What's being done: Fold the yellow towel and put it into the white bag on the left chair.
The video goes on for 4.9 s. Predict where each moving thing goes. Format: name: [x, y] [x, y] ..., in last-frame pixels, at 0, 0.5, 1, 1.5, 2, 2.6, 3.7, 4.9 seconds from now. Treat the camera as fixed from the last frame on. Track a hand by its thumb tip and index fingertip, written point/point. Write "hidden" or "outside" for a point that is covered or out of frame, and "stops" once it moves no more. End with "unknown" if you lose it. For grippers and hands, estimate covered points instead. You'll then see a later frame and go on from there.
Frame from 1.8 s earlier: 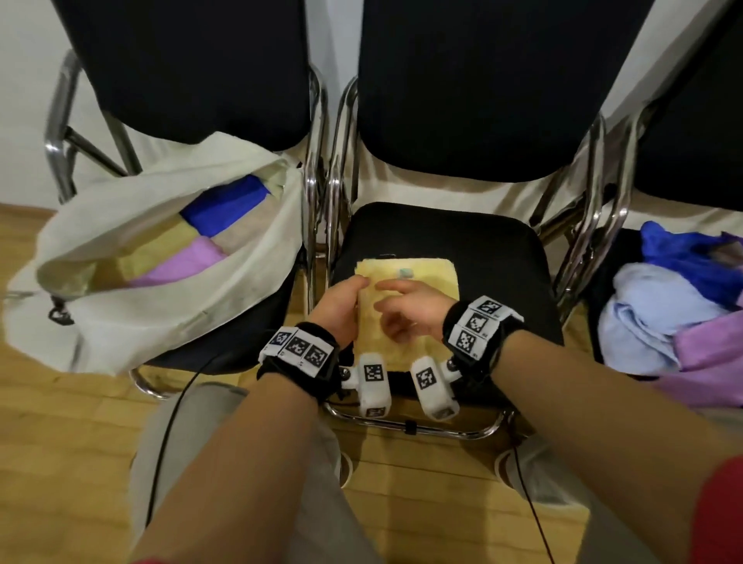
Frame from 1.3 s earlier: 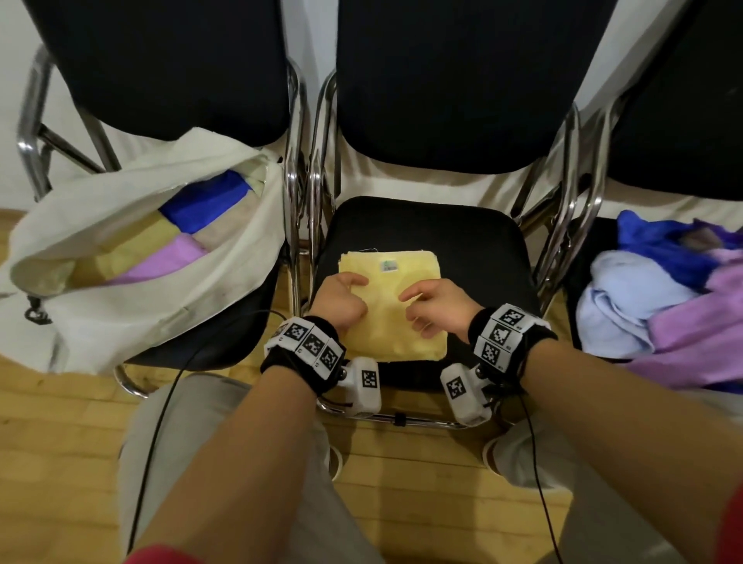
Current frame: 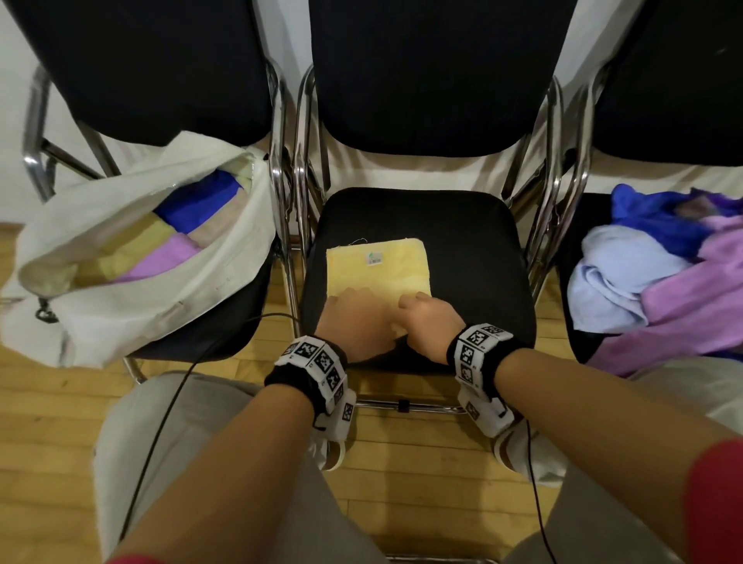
yellow towel: [378, 279] [402, 305] [414, 325] [405, 314] [398, 313] [389, 295] [222, 239] [161, 218]
left hand: [395, 336]/[386, 313] [395, 340]/[393, 341] [412, 336]/[399, 328] [372, 311]/[368, 308] [365, 299]/[354, 300] [358, 300]/[351, 296] [216, 207]/[232, 210] [67, 120]/[66, 102]
right hand: [407, 330]/[386, 316] [442, 356]/[428, 335] [459, 340]/[456, 333] [439, 290]/[445, 285] [427, 287]/[446, 281] [402, 261]/[422, 256] [212, 222]/[196, 179] [153, 200]/[151, 193]

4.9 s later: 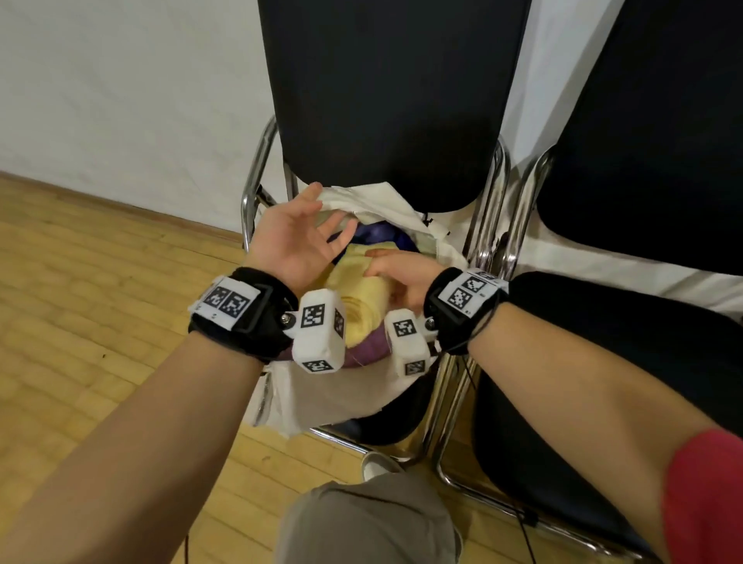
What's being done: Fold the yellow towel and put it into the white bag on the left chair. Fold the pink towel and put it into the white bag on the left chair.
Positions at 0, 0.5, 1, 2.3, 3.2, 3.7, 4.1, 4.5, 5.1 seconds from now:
yellow towel: [360, 291] [355, 247] [358, 242] [392, 223] [386, 242] stops
white canvas bag: [342, 320] [356, 327] [358, 327] [365, 327] [332, 303] [314, 277] stops
left hand: [328, 207]/[325, 184] [326, 207]/[327, 179] [311, 205]/[318, 178] [320, 217]/[321, 189] [392, 259]/[388, 229] [632, 328]/[592, 276] outside outside outside
right hand: [363, 277]/[356, 263] [363, 226]/[366, 221] [362, 227]/[383, 226] [334, 244]/[351, 216] [409, 280]/[407, 259] [697, 365]/[685, 317] outside outside outside

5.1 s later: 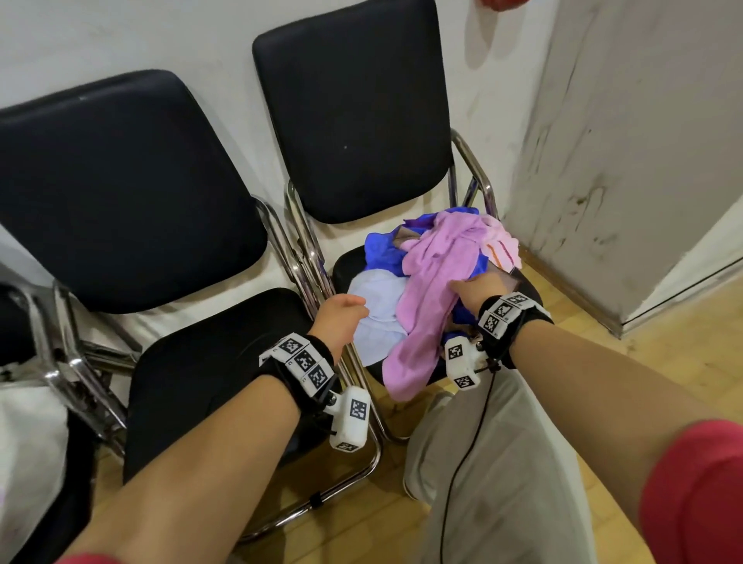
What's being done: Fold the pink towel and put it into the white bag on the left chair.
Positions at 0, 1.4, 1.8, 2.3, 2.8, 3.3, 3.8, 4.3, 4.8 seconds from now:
pink towel: [434, 285] [280, 284] [197, 359] [181, 413] [227, 434] [263, 427] [274, 425] [204, 390] [101, 346]
left hand: [365, 309]/[368, 301] [215, 211]/[276, 223] [132, 317]/[175, 308] [62, 396]/[55, 408] [137, 486]/[155, 469] [210, 452]/[210, 457] [223, 433]/[220, 443] [43, 328]/[71, 327] outside
right hand: [451, 285]/[460, 293] [294, 226]/[280, 231] [203, 321]/[176, 313] [228, 353]/[226, 345] [262, 340]/[255, 331] [292, 361]/[299, 361] [298, 363]/[306, 357] [255, 306]/[269, 299] [153, 319]/[171, 338]

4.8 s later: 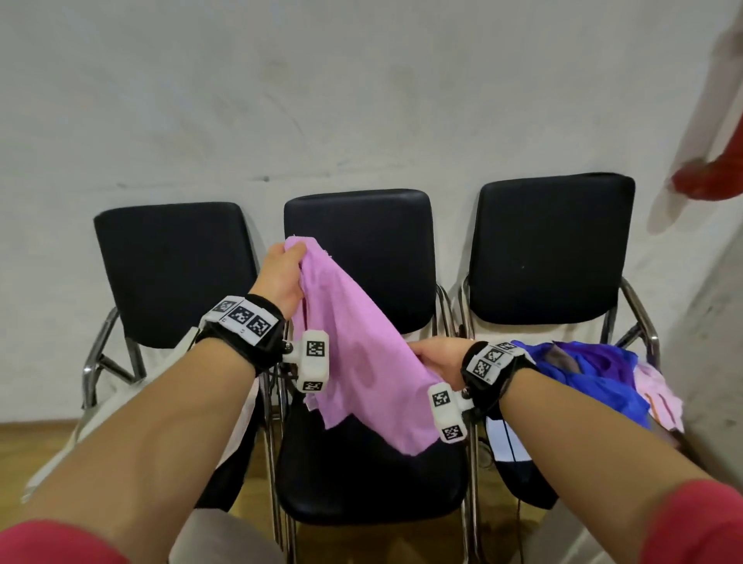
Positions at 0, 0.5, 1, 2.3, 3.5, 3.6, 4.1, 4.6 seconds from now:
pink towel: [360, 355] [364, 342] [358, 332] [356, 335] [369, 407] [369, 415] [375, 450] [375, 450]
left hand: [303, 252]/[310, 251] [294, 272]/[298, 248] [273, 276]/[282, 265] [266, 272]/[262, 277] [301, 434]/[298, 431] [299, 461]/[297, 451] [297, 523]/[296, 511] [301, 494]/[298, 501]
right hand: [392, 349]/[388, 366] [421, 305]/[416, 286] [438, 271]/[430, 254] [443, 251]/[443, 251] [447, 413]/[446, 409] [447, 429]/[446, 425] [466, 487]/[462, 482] [441, 472]/[441, 472]

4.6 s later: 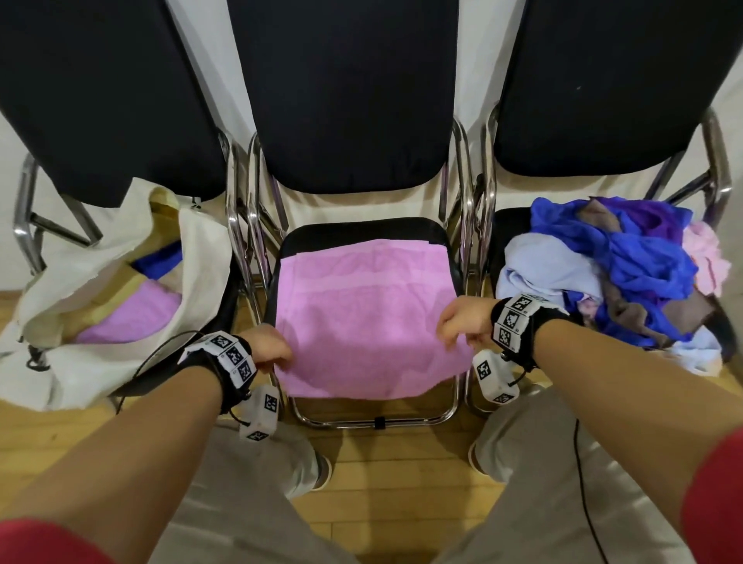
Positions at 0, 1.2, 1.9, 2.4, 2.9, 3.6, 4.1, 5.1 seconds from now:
left hand: [287, 360]/[285, 367] [299, 263]/[297, 252] [286, 251]/[289, 250] [277, 247]/[278, 247] [282, 252]/[277, 255] [300, 270]/[306, 272] [295, 291]/[292, 304] [300, 346]/[286, 353]
right hand: [443, 339]/[443, 339] [427, 240]/[428, 229] [432, 230]/[429, 233] [420, 224]/[413, 226] [418, 231]/[413, 231] [389, 235]/[388, 234] [412, 257]/[412, 244] [450, 323]/[463, 317]

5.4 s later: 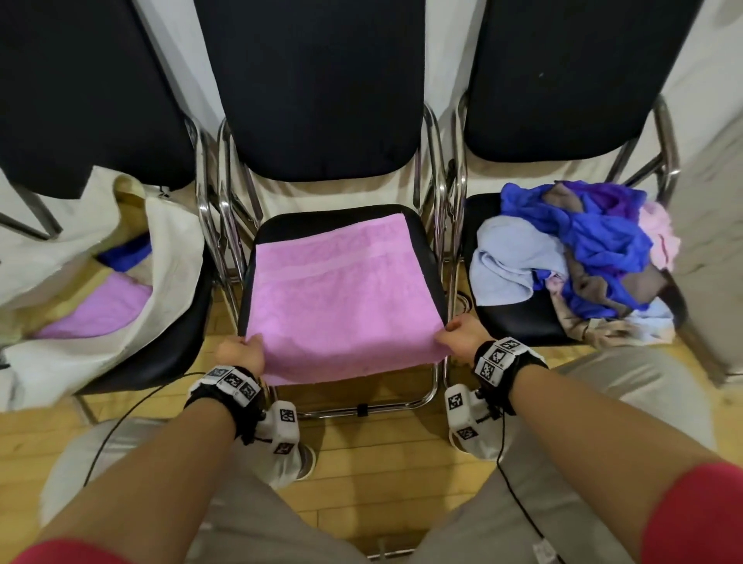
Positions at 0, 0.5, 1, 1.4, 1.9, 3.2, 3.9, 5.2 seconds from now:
pink towel: [342, 300] [341, 302] [346, 303] [345, 302] [351, 314] [349, 301] [347, 300] [356, 305]
left hand: [260, 335]/[253, 348] [291, 367]/[276, 369] [277, 358]/[270, 361] [241, 345]/[238, 343] [240, 314]/[240, 311] [264, 295]/[259, 288] [300, 310]/[304, 307] [273, 326]/[281, 327]
right hand: [432, 336]/[444, 334] [438, 350]/[444, 346] [448, 318]/[448, 310] [467, 284]/[460, 282] [464, 262]/[459, 260] [419, 259]/[418, 253] [397, 303]/[396, 308] [424, 301]/[441, 297]

